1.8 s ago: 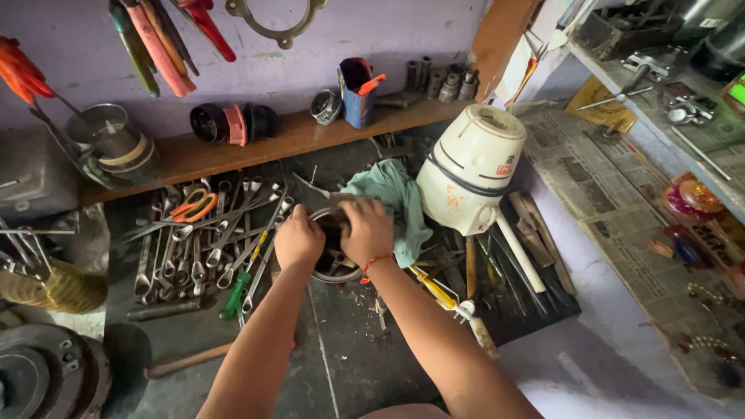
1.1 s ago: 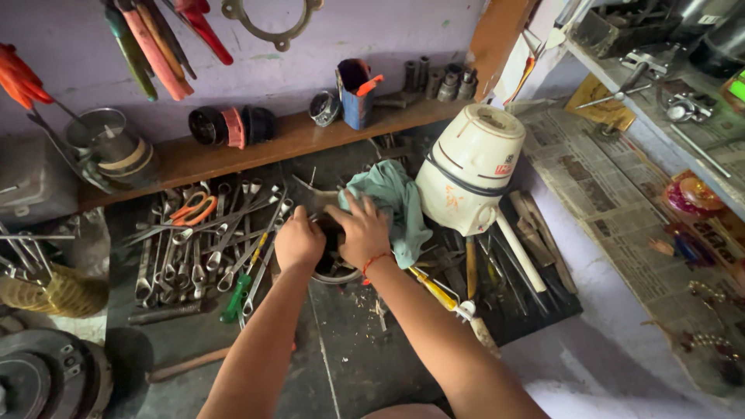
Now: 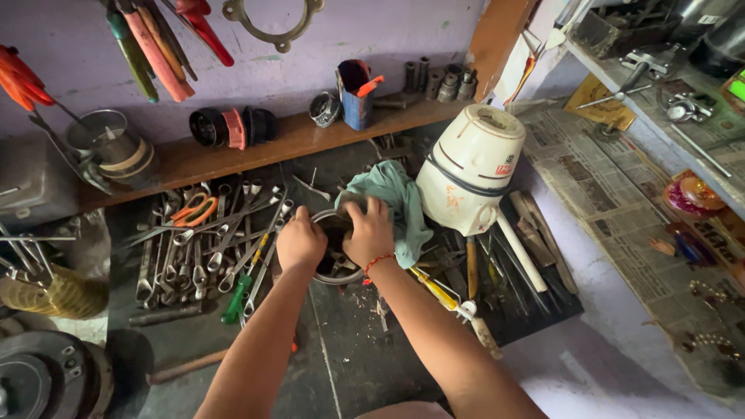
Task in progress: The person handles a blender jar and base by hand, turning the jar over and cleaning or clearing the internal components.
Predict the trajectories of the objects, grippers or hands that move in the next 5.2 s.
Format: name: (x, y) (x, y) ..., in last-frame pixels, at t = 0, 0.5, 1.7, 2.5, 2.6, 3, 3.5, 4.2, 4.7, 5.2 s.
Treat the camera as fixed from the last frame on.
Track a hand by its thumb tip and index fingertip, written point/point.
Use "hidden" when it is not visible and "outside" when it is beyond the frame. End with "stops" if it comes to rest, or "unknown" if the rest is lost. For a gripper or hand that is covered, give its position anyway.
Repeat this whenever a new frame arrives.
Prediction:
dark brown sandpaper piece: (353, 205) (338, 203) (334, 213) (338, 208) (354, 208) (346, 206) (351, 210) (349, 206) (358, 212) (343, 209)
right hand: (350, 235)/(343, 205) (348, 239)/(336, 212) (339, 229)/(335, 222) (340, 226)/(333, 214) (346, 219)/(343, 212) (344, 222)/(342, 216) (350, 217)/(347, 209) (347, 220)/(345, 212) (353, 218)/(352, 210) (344, 225)/(341, 217)

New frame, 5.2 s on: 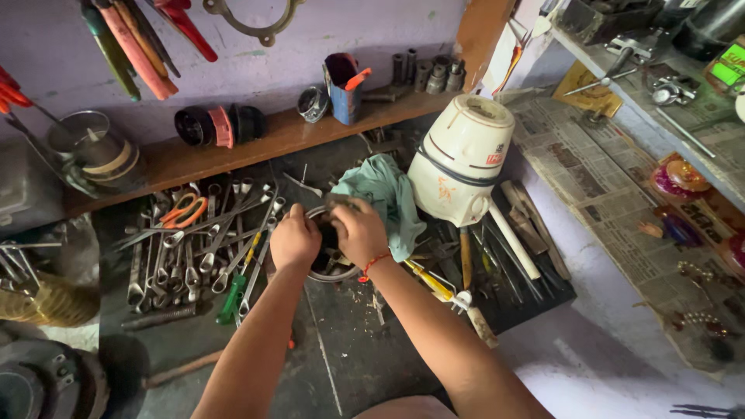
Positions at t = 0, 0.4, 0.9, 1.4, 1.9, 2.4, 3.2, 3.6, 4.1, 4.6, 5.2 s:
dark brown sandpaper piece: (335, 204) (333, 204) (347, 203) (332, 204) (344, 203) (331, 207) (347, 202) (342, 202) (340, 202) (323, 215) (330, 202)

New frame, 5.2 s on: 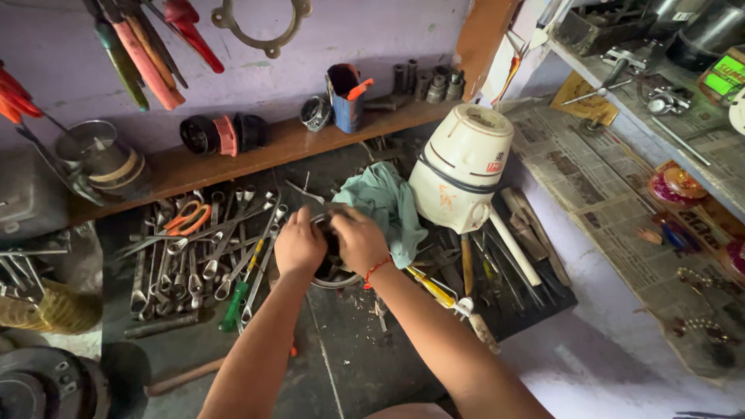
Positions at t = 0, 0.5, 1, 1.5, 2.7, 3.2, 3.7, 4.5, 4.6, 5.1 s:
dark brown sandpaper piece: (334, 211) (298, 220) (321, 217) (322, 217) (312, 224) (319, 218) (325, 216) (307, 218) (310, 217) (325, 215)
left hand: (314, 223)/(310, 217) (312, 223)/(311, 212) (332, 229)/(335, 212) (327, 231)/(328, 219) (315, 224)/(311, 230) (323, 221)/(324, 211) (326, 226)/(325, 207) (318, 228)/(316, 208) (318, 234)/(319, 210) (328, 232)/(335, 211)
right hand: (339, 230)/(332, 220) (349, 228)/(353, 205) (353, 231)/(349, 216) stops

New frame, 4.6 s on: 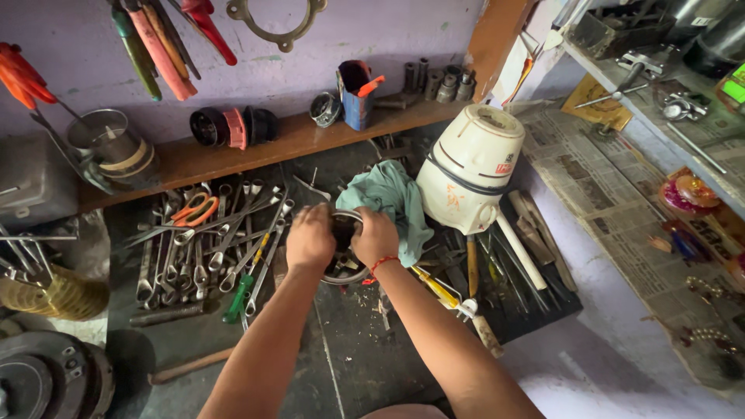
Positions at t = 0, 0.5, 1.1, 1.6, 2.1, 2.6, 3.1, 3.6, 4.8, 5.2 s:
dark brown sandpaper piece: (317, 212) (332, 211) (313, 213) stops
left hand: (324, 229)/(325, 206) (335, 227)/(341, 207) (322, 227)/(321, 205) (324, 223)/(318, 219) (323, 218)/(320, 216) (322, 215)/(319, 215) (321, 217)/(319, 217) (324, 218)/(322, 213) (327, 220)/(326, 214) (325, 224)/(325, 220)

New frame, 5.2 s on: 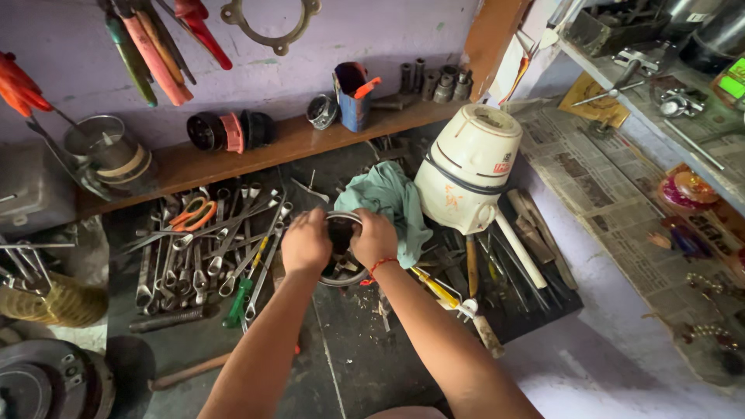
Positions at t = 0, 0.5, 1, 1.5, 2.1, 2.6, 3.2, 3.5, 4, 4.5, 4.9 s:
dark brown sandpaper piece: (314, 216) (336, 216) (309, 216) (324, 211) (316, 213) (332, 216) (348, 215) (355, 213) (342, 216) (350, 214) (332, 216)
left hand: (322, 225)/(322, 222) (334, 233)/(342, 217) (321, 226)/(323, 220) (329, 229)/(332, 220) (322, 224)/(324, 214) (325, 238)/(331, 213) (327, 235)/(321, 213) (326, 234)/(319, 206) (325, 239)/(326, 206) (325, 232)/(318, 214) (324, 235)/(322, 209)
right hand: (356, 225)/(354, 217) (356, 228)/(354, 213) (358, 227)/(354, 215) (356, 226)/(353, 215) (354, 228)/(347, 204) (345, 233)/(330, 208) (351, 226)/(345, 207) (353, 222)/(344, 209) (349, 239)/(337, 224) (351, 228)/(343, 209) (339, 233)/(330, 219)

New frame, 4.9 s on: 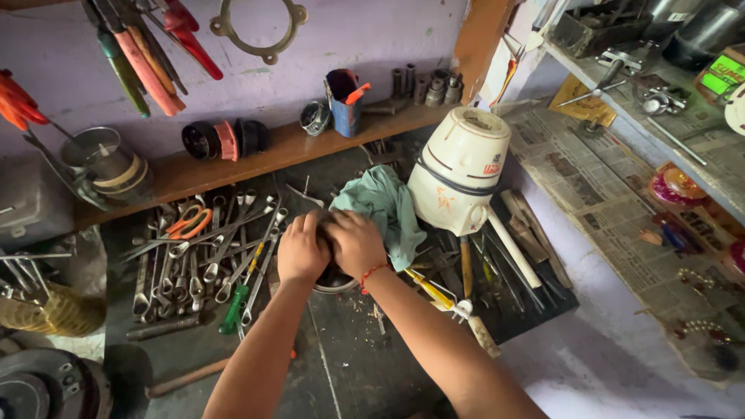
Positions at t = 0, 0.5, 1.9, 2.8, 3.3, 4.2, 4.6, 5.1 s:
dark brown sandpaper piece: (326, 220) (339, 217) (338, 217) (348, 214) (325, 214) (348, 215) (354, 216) (333, 214)
right hand: (333, 236)/(325, 223) (342, 229)/(331, 214) (346, 227)/(334, 215) (340, 226)/(337, 208) (331, 244)/(317, 223) (342, 239)/(340, 208) (342, 240)/(345, 209) (334, 233)/(326, 215)

